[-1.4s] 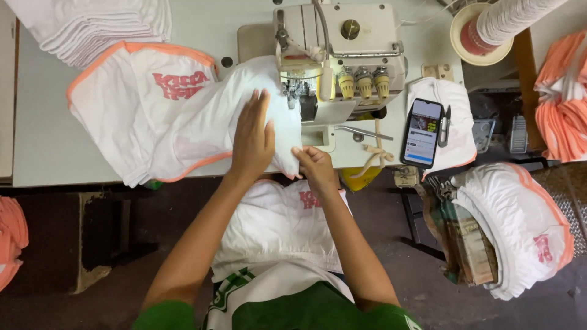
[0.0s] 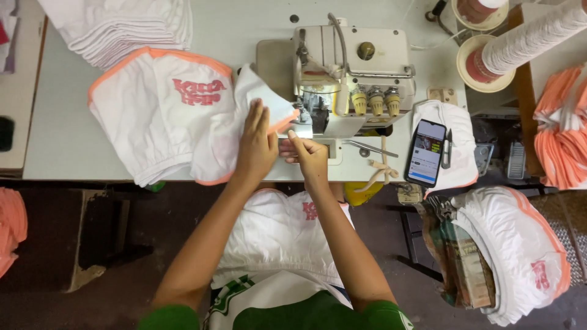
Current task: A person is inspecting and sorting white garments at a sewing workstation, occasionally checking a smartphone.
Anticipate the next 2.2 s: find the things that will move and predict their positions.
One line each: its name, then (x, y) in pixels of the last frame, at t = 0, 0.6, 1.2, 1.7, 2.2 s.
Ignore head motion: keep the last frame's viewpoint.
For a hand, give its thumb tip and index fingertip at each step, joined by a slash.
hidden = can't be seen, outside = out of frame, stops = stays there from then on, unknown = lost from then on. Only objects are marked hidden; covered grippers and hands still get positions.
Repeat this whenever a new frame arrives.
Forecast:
white shorts with orange trim: (237, 126) (274, 158) (247, 219) (258, 200) (175, 183)
left hand: (270, 133)/(268, 110) (310, 186)/(301, 162) (247, 142)/(236, 137) (251, 202)/(209, 189) (94, 140)/(84, 134)
right hand: (289, 132)/(282, 143) (318, 144)/(313, 153) (262, 196)/(253, 183) (317, 188)/(329, 181) (223, 84)/(246, 96)

